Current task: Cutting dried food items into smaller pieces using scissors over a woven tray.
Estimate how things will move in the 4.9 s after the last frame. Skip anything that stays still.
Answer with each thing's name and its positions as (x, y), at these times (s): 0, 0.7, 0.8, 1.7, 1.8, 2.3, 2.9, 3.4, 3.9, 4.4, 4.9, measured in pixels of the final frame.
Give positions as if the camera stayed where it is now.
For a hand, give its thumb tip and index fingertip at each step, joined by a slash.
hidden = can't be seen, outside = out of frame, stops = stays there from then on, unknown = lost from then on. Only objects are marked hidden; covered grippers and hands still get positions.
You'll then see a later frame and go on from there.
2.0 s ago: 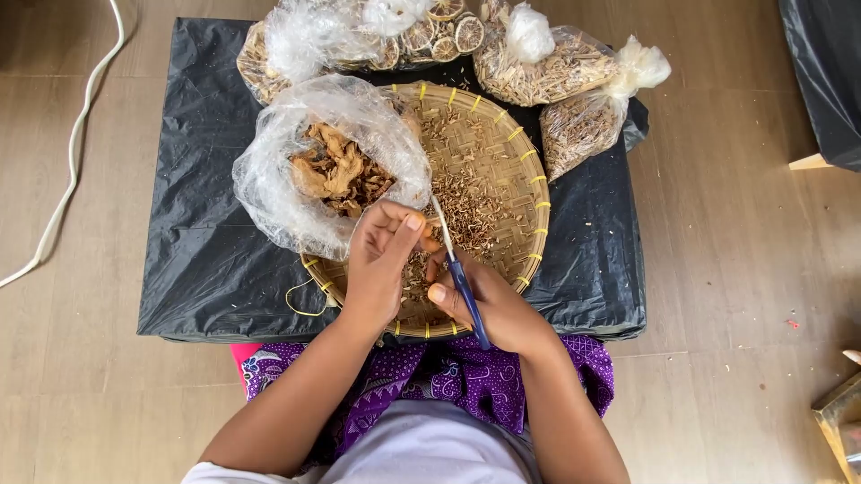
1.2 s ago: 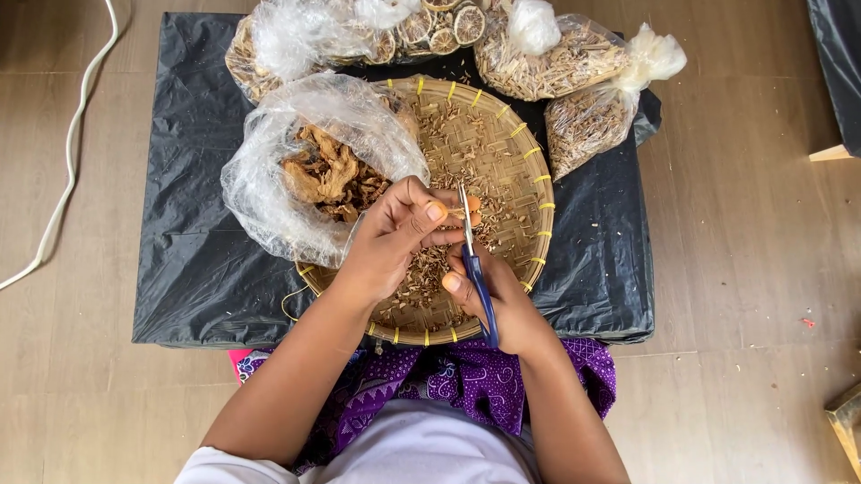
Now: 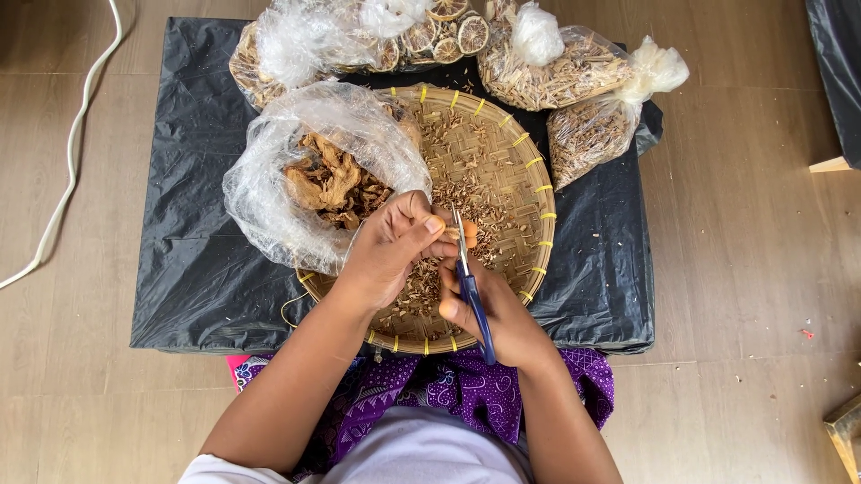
small dried ginger slice: (449, 231) (451, 224) (449, 220) (441, 221) (443, 223) (442, 224) (447, 232) (445, 223) (439, 216) (453, 236) (452, 233)
left hand: (438, 223)/(429, 230) (436, 215)/(436, 223) (434, 211)/(435, 218) (430, 216)/(432, 216) (432, 216)/(434, 221) (437, 218)/(429, 225) (442, 226)/(433, 235) (434, 215)/(434, 220) (435, 223)/(437, 206) (454, 243)/(443, 230) (453, 240)/(441, 230)
right hand: (435, 293)/(431, 278) (444, 290)/(443, 286) (442, 290)/(441, 283) (436, 291)/(439, 288) (433, 295)/(436, 285) (440, 284)/(447, 291) (440, 287)/(443, 288) (440, 280)/(446, 289) (443, 288)/(448, 283) (438, 292)/(438, 281) (438, 277)/(451, 283)

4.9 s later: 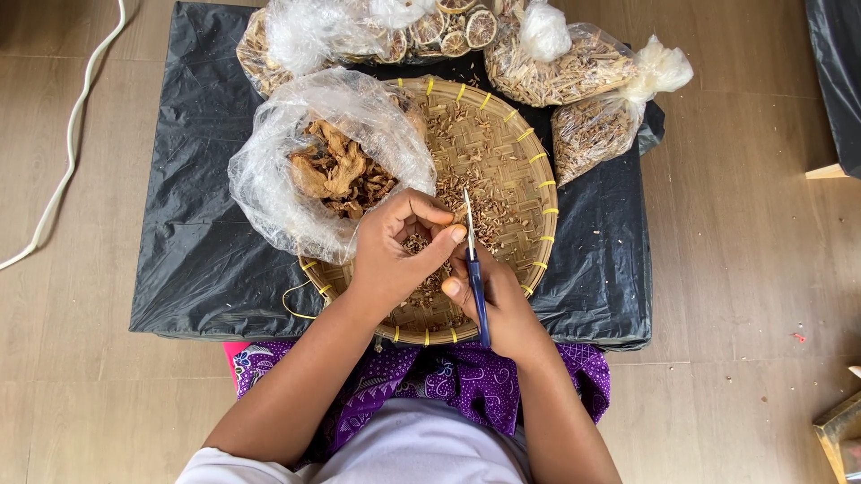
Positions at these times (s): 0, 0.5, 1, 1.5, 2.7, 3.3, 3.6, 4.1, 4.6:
left hand: (458, 231)/(446, 221) (455, 228)/(443, 220) (451, 220)/(442, 213) (455, 220)/(443, 212) (449, 216)/(441, 210) (448, 209)/(449, 205) (445, 211)/(447, 206) (448, 210)/(447, 199) (453, 222)/(451, 210)

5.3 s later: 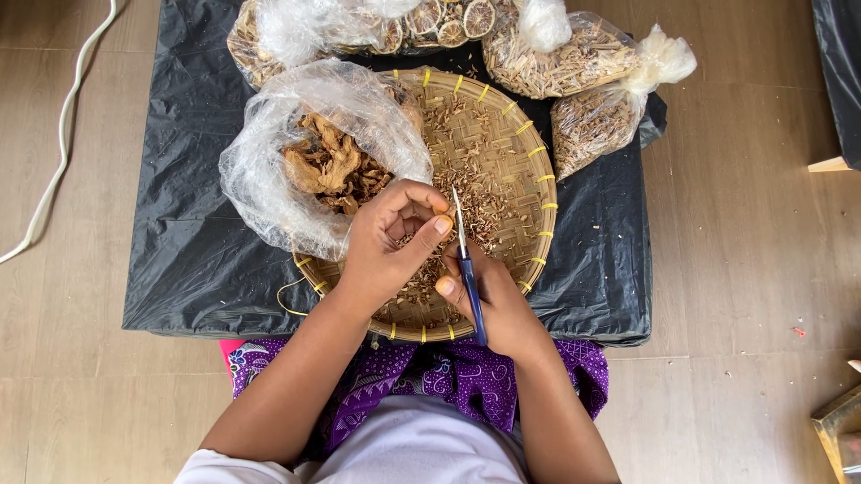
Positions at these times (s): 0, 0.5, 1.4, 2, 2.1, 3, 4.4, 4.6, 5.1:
small dried ginger slice: (449, 214) (445, 202) (429, 195) (437, 198) (437, 199) (441, 208) (442, 212) (441, 213) (439, 201)
left hand: (448, 219)/(444, 208) (441, 209)/(437, 197) (423, 200)/(419, 198) (437, 210)/(430, 205) (436, 210)/(430, 207) (444, 218)/(435, 218) (446, 226)/(436, 196) (444, 228)/(434, 199) (439, 213)/(430, 183)
right hand: (436, 272)/(447, 278) (433, 267)/(443, 269) (417, 291)/(432, 273) (428, 278)/(438, 273) (425, 284)/(436, 272) (426, 285)/(438, 276) (430, 291)/(442, 276) (427, 288)/(438, 277) (435, 276)/(444, 278)

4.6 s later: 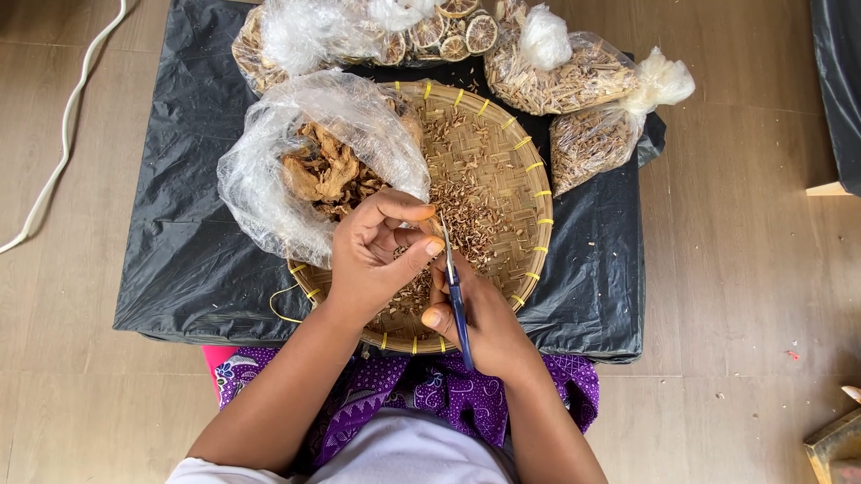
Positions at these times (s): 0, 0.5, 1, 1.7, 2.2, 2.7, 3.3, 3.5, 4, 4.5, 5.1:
left hand: (438, 243)/(429, 213) (434, 227)/(426, 197) (437, 227)/(432, 189) (435, 231)/(428, 204) (441, 239)/(433, 210) (440, 239)/(434, 211) (441, 239)/(435, 209) (439, 236)/(435, 209) (444, 240)/(443, 213) (437, 225)/(443, 203) (427, 213)/(440, 201)
right hand: (419, 302)/(431, 290) (427, 289)/(437, 291) (429, 284)/(440, 292) (424, 290)/(435, 288) (420, 298)/(433, 289) (425, 291)/(434, 291) (427, 278)/(436, 287) (430, 293)/(440, 295) (431, 277)/(440, 286) (431, 281)/(438, 288) (422, 290)/(434, 291)

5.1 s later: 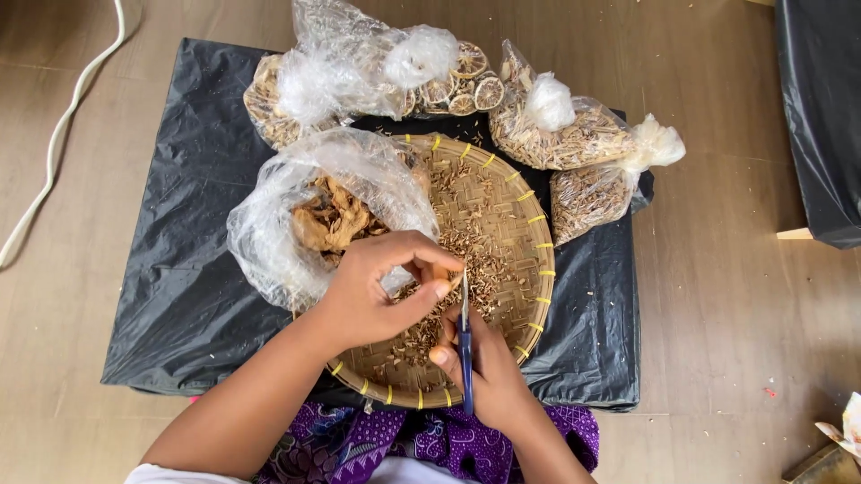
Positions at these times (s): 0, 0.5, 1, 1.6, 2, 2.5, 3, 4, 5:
small dried ginger slice: (455, 280) (459, 268) (459, 274) (455, 269) (461, 264) (461, 264) (454, 268) (450, 260) (429, 245)
left hand: (448, 281)/(461, 270) (451, 269)/(464, 257) (452, 278)/(465, 260) (446, 270)/(462, 256) (452, 273)/(469, 251) (452, 273)/(468, 253) (449, 271)/(461, 250) (441, 264)/(451, 242) (425, 251)/(426, 225)
right hand: (438, 354)/(444, 347) (439, 343)/(448, 340) (432, 339)/(443, 335) (435, 338)/(439, 335) (438, 330)/(439, 332) (437, 333)/(443, 335) (435, 336)/(440, 338) (435, 341)/(440, 340) (424, 353)/(437, 348)

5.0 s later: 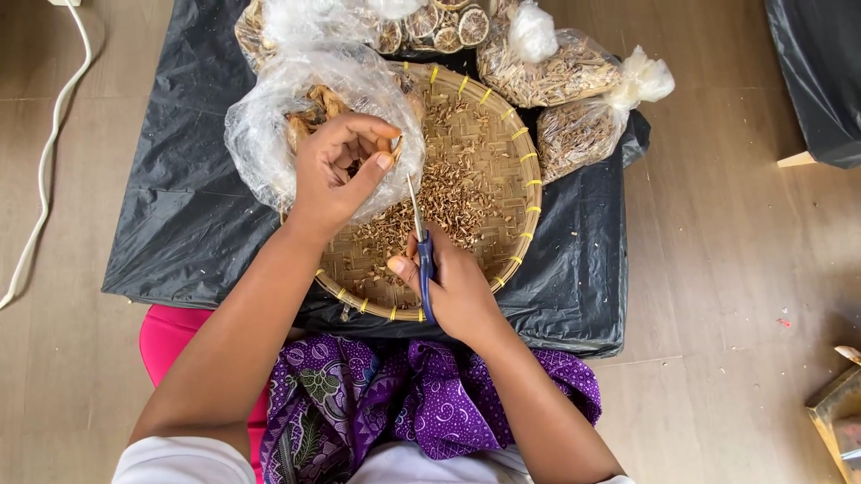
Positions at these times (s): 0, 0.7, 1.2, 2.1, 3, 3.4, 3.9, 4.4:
blue-handled scissors: (424, 245) (431, 247) (438, 248) (419, 231) (360, 245) (370, 241) (476, 237) (456, 235)
small dried ginger slice: (396, 149) (387, 105) (437, 142) (395, 127) hidden hidden hidden hidden
left hand: (391, 153)/(394, 129) (380, 103)/(405, 98) (430, 137)/(455, 147) (389, 135)/(403, 121) (188, 160)/(142, 127) (240, 173)/(201, 117) (402, 220)/(436, 201) (424, 187)/(437, 180)
right hand: (391, 256)/(407, 257) (396, 255)/(413, 256) (402, 251)/(416, 258) (389, 236)/(401, 244) (328, 264)/(365, 243) (338, 255)/(369, 250) (439, 235)/(446, 232) (421, 236)/(435, 238)

